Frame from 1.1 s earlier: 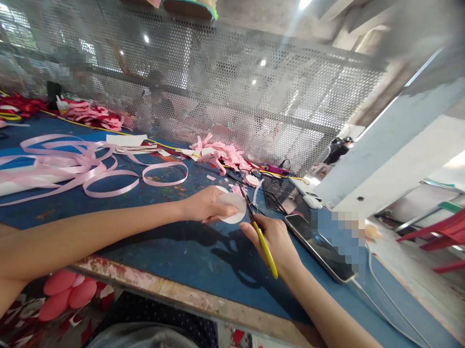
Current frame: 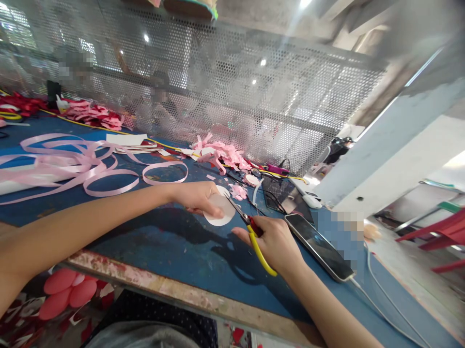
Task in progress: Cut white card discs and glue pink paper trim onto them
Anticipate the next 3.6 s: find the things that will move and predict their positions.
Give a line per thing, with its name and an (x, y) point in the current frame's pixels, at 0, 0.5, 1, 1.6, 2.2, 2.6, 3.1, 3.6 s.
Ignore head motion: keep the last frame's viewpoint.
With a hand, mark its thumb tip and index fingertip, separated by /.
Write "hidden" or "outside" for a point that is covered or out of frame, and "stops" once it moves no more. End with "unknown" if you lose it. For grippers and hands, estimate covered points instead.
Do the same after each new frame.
yellow-handled scissors: (250, 229) (247, 231) (266, 218) (267, 204) (324, 207) (349, 214) (339, 212) (338, 217)
white card disc: (219, 210) (209, 216) (209, 206) (208, 197) stops
left hand: (223, 218)/(204, 215) (209, 221)/(196, 216) (221, 195)/(226, 185) (259, 316)/(280, 285) (294, 270)/(304, 252) (274, 259)/(274, 241) outside (266, 314)/(276, 259)
right hand: (231, 228)/(258, 239) (233, 224)/(257, 238) (251, 206)/(263, 232) (264, 206)/(270, 211) (318, 205)/(328, 213) (340, 209)/(347, 219) (334, 211)/(339, 218) (334, 211)/(338, 219)

